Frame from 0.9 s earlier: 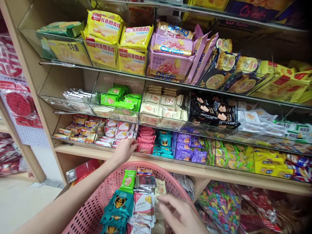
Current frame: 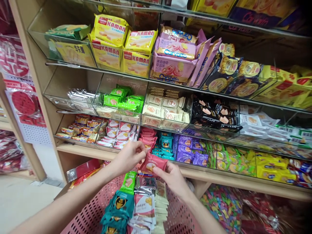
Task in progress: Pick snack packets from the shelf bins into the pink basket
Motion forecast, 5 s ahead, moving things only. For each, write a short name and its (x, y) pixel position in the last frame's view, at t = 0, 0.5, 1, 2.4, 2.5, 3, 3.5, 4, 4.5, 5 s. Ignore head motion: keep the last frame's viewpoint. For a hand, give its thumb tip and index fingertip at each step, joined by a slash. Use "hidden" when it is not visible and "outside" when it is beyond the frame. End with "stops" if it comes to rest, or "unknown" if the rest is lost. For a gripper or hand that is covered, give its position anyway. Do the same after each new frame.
red biscuit packet bunch: (154, 164) (127, 177) (116, 180) (120, 180) (120, 180) (118, 182) (119, 180) (142, 160) (146, 160) (112, 165)
red biscuit packet: hidden hidden (146, 146) (148, 146) (148, 146) (147, 153) (146, 159) (146, 157) hidden hidden
left hand: (148, 151)/(146, 157) (129, 174)/(131, 171) (118, 178)/(115, 177) (123, 177)/(123, 175) (122, 177)/(122, 175) (121, 179)/(122, 176) (122, 176)/(125, 171) (144, 156)/(146, 156) (148, 156)/(149, 157) (112, 164)/(116, 162)
right hand: (154, 167)/(152, 160) (141, 169)/(139, 171) (154, 143)/(153, 145) (157, 142)/(157, 145) (157, 142)/(157, 145) (156, 148)/(157, 152) (155, 154)/(157, 158) (156, 154)/(157, 158) (156, 154)/(156, 157) (153, 156)/(156, 144)

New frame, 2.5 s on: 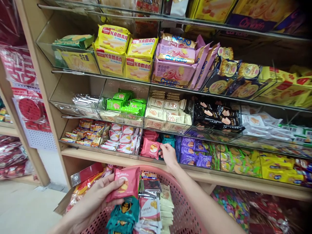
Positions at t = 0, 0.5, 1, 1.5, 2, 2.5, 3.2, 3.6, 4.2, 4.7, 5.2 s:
red biscuit packet bunch: (125, 183) (124, 185) (125, 183) (146, 162) (150, 163) (116, 169) (100, 182) (101, 184) (103, 186) (103, 187) (109, 188)
red biscuit packet: (151, 149) (150, 155) (150, 162) (150, 160) hidden hidden hidden hidden hidden hidden hidden
red biscuit packet: hidden hidden hidden hidden hidden (149, 149) (149, 149) (149, 146) (149, 148) (148, 154) (156, 157)
left hand: (127, 181)/(127, 179) (126, 183)/(127, 179) (128, 179)/(130, 175) (148, 159)/(150, 159) (152, 159)/(152, 160) (117, 168)/(120, 165) (101, 181)/(107, 174) (102, 184)/(107, 177) (103, 187)/(106, 178) (104, 188)/(108, 179) (108, 188)/(110, 184)
right hand: (161, 145)/(161, 148) (159, 151)/(160, 154) (159, 156)/(160, 160) (159, 156)/(160, 161) (160, 156)/(160, 160) (156, 158)/(159, 147) (153, 153)/(152, 149) (152, 151)/(152, 147) (152, 145)/(155, 146) (151, 150)/(154, 151) (163, 154)/(157, 153)

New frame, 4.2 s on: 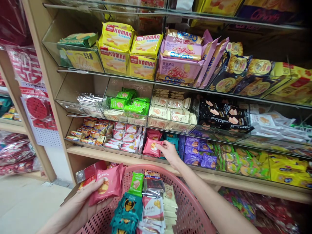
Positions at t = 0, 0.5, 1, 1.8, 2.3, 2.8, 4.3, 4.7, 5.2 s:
red biscuit packet bunch: (107, 184) (107, 185) (113, 186) (116, 188) (117, 190) (118, 191) (138, 204) (145, 211) (138, 210)
red biscuit packet: (153, 148) (152, 153) (160, 156) (159, 183) (158, 188) (162, 197) (153, 202) hidden hidden
left hand: (107, 185)/(110, 176) (108, 186)/(112, 177) (112, 186)/(114, 182) (117, 186)/(119, 178) (116, 190)/(118, 181) (118, 190)/(118, 182) (139, 207)/(143, 183) (148, 223)/(151, 198) (137, 212)/(141, 188)
right hand: (156, 144)/(158, 145) (155, 149)/(157, 150) (166, 153)/(161, 153) (161, 184)/(159, 168) (162, 190)/(157, 171) (162, 200)/(159, 175) (156, 184)/(144, 188) (154, 193)/(144, 189) (158, 190)/(147, 190)

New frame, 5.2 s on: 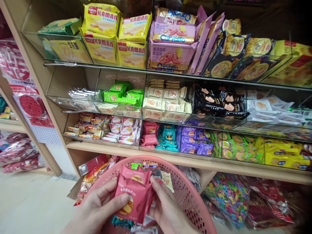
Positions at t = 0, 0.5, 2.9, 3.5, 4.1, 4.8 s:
red biscuit packet bunch: (133, 195) (122, 214) (123, 219) (132, 201) (145, 212) outside
left hand: (131, 197)/(135, 176) (117, 233)/(119, 217) unknown
right hand: (152, 177)/(143, 178) (146, 188)/(135, 194) (138, 206)/(126, 200) (149, 192)/(141, 191) (157, 194)/(145, 187) outside

